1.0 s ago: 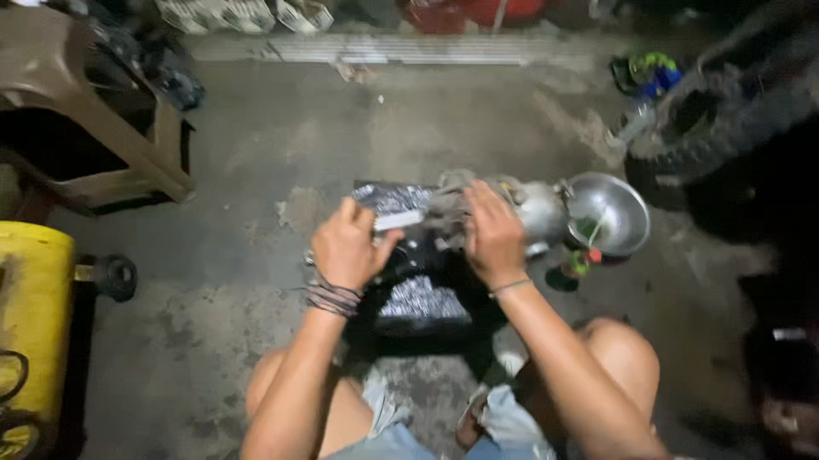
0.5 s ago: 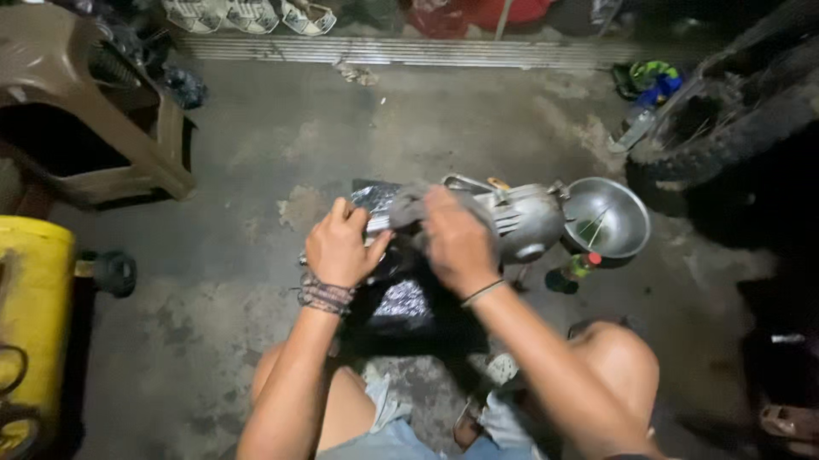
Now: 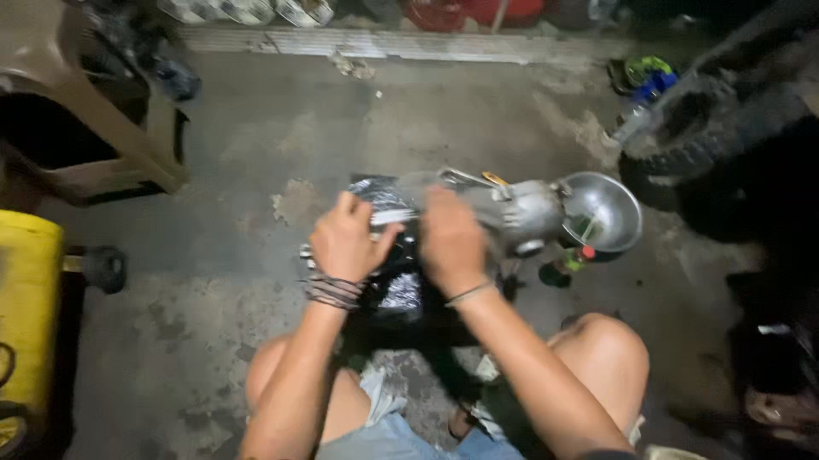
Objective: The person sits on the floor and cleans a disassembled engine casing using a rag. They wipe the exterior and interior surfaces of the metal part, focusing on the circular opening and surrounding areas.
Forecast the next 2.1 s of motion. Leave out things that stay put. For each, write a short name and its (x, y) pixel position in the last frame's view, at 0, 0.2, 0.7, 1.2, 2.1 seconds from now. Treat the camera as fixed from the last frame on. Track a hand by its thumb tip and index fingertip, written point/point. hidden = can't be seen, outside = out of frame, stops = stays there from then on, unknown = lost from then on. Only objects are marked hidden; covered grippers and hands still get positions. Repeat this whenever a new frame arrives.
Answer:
grey rag: (420, 198) (441, 212) (565, 253) (546, 206) (498, 214)
right hand: (441, 217)/(444, 192) (464, 236)/(458, 210) (642, 262)/(630, 236) (489, 229)/(486, 208) (488, 212)/(487, 196)

